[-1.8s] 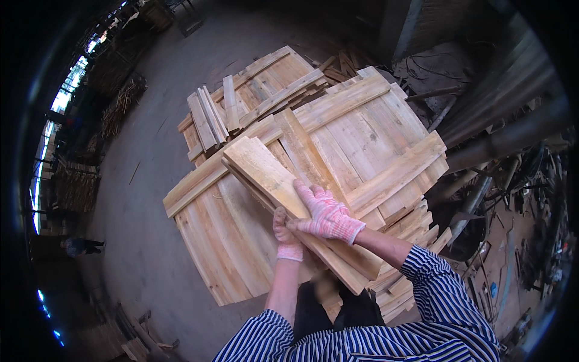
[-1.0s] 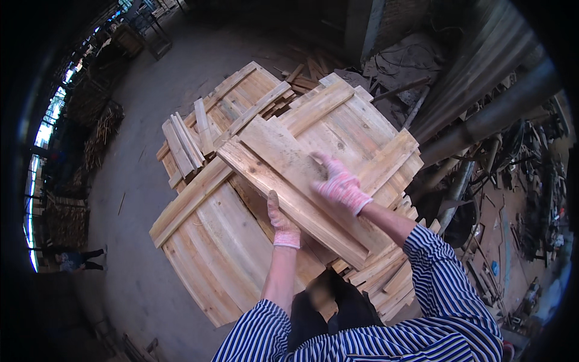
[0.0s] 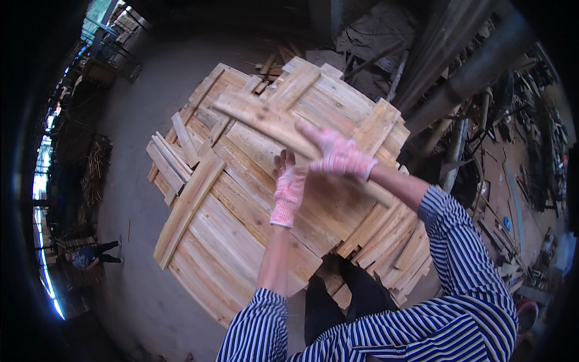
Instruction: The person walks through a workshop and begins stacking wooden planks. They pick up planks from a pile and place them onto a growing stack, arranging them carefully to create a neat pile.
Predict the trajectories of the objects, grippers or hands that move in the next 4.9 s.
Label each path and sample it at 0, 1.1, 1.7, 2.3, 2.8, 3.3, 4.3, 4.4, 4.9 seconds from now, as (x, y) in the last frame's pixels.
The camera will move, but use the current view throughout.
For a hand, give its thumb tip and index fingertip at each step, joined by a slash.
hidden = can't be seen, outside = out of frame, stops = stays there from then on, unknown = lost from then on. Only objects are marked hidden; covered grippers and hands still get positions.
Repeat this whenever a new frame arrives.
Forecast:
small bundle of wooden planks: hidden (379, 197) (379, 197) (378, 196) (387, 237) (417, 246) (318, 182) (324, 180) (364, 94)
left hand: (290, 168)/(278, 152) (331, 169)/(322, 142) (353, 217)/(349, 192) (356, 229)/(346, 205) (368, 278)/(363, 253) (386, 256)/(372, 236) (284, 162)/(303, 154) (294, 158)/(315, 151) (345, 147)/(323, 124)
right hand: (317, 168)/(316, 122) (375, 181)/(372, 186) (361, 221)/(371, 227) (367, 229)/(382, 227) (386, 246)/(380, 244) (428, 269)/(396, 256) (340, 116)/(342, 102) (344, 114)/(345, 105) (349, 108)/(354, 85)

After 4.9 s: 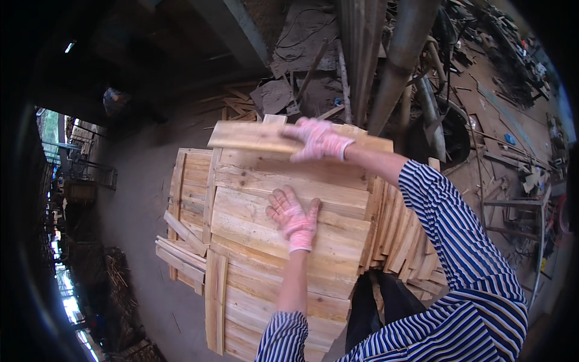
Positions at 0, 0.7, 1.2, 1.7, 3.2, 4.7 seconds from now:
small bundle of wooden planks: (299, 140) (313, 134) (313, 134) (313, 134) hidden hidden
long reddish wooden plank: (435, 207) (435, 207) (435, 207) (435, 207) (436, 197) (263, 199)
knotty wooden planks: hidden hidden hidden hidden (389, 247) (324, 296)
left hand: (312, 197)/(280, 186) (310, 198)/(280, 186) (234, 149)/(218, 149) (231, 147)/(209, 143) (403, 246)/(400, 242) (309, 318)/(272, 307)
right hand: (293, 164)/(285, 134) (387, 113)/(388, 105) (386, 169)/(390, 156) (378, 164)/(380, 153) (426, 219)/(441, 217) (284, 188)/(248, 184)

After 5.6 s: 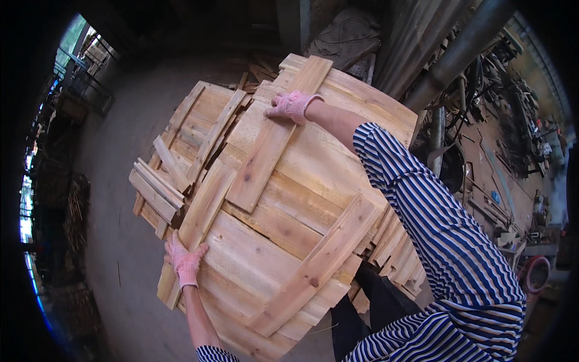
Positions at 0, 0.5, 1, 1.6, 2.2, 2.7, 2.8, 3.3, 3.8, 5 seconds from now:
long reddish wooden plank: (276, 132) (287, 118) stops
knotty wooden planks: (315, 267) (316, 273) (296, 300) (286, 290) (286, 290) (286, 290) (286, 290) (286, 290) (286, 290) (280, 286)
pale wooden plank: hidden hidden hidden (376, 204) (373, 206) (375, 200) (379, 198) (413, 225) (394, 231) (365, 176)
left hand: (206, 249)/(174, 230) (312, 301)/(284, 277) (291, 334)/(261, 317) (361, 314)/(349, 302) (345, 255)/(345, 262) (347, 248)/(349, 246) (354, 244)/(356, 244) (430, 217)/(413, 215) (347, 278)/(301, 269) (299, 297)/(264, 278)
right hand: (286, 114)/(270, 111) (342, 261)/(315, 253) (306, 299)/(293, 297) (361, 242)/(368, 238) (356, 230)/(365, 228) (354, 226)/(368, 219) (357, 219)/(372, 215) (408, 296)/(416, 269) (429, 240)/(409, 209) (377, 185)/(349, 173)

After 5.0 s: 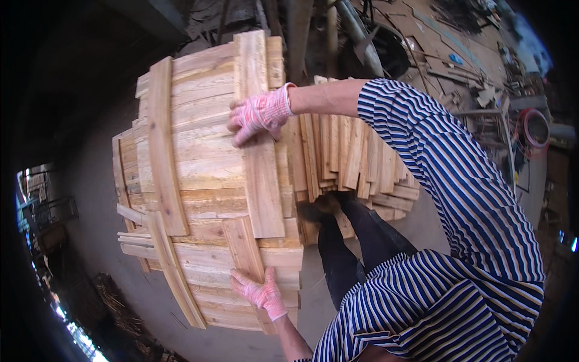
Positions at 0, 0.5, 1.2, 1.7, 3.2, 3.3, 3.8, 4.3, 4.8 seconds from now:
thick bundle of wooden planks: hidden (314, 136) (333, 153) (306, 134) (367, 175) (364, 158) (158, 209) (138, 316) (191, 312)
left hand: (272, 272)/(233, 273) (329, 193)/(308, 189) (325, 174)/(315, 181) (295, 165)/(288, 172) (369, 199)/(343, 186) (371, 197)/(337, 176) (259, 277)/(183, 243) (184, 307)/(162, 298) (194, 299)/(190, 302)
right hand: (277, 134)/(238, 146) (347, 179)/(354, 167) (330, 161)/(335, 157) (298, 147)/(315, 133) (368, 201)/(359, 190) (373, 193)/(360, 187) (292, 248)/(228, 181) (196, 288)/(138, 262) (189, 295)/(171, 258)

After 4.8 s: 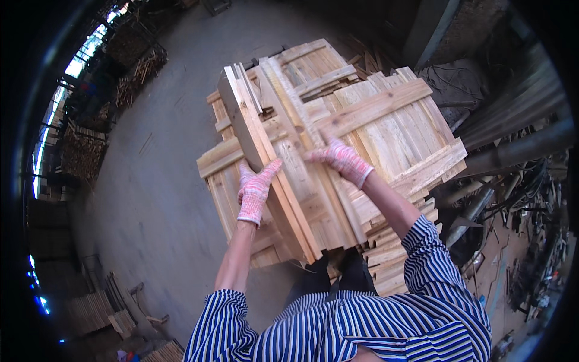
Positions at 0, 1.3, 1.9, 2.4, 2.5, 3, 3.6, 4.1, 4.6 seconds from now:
thick bundle of wooden planks: (280, 163) (256, 193) (249, 200) (261, 188) stops
left hand: (280, 162)/(256, 156) (239, 195)/(220, 190) (219, 197)/(215, 196) (221, 186)/(224, 191) (220, 186)/(223, 190) (217, 187)/(206, 189) (368, 265)/(363, 248) (367, 261)/(359, 242) (380, 254)/(379, 244)
right hand: (304, 159)/(313, 133) (354, 151)/(367, 122) (336, 158)/(346, 131) (302, 169)/(311, 150) (305, 171)/(312, 151) (298, 172)/(312, 152) (392, 268)/(396, 274) (379, 264)/(390, 275) (376, 269)/(387, 279)

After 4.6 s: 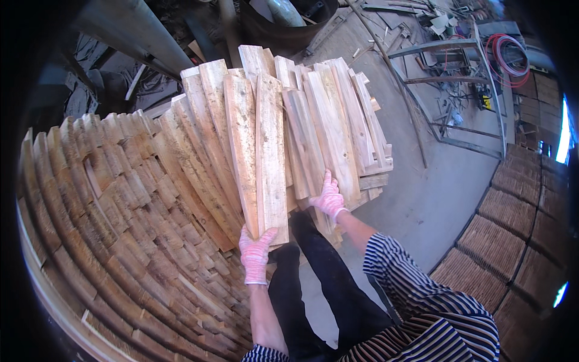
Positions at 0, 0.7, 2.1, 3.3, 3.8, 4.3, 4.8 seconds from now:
bundle of pale wooden planks: (261, 158) (284, 248) outside outside (112, 348) stops
left hand: (277, 227)/(258, 217) (342, 342)/(292, 336) outside outside outside outside outside
right hand: (310, 201)/(331, 171) (310, 279)/(294, 266) outside outside (86, 335)/(65, 310) unknown

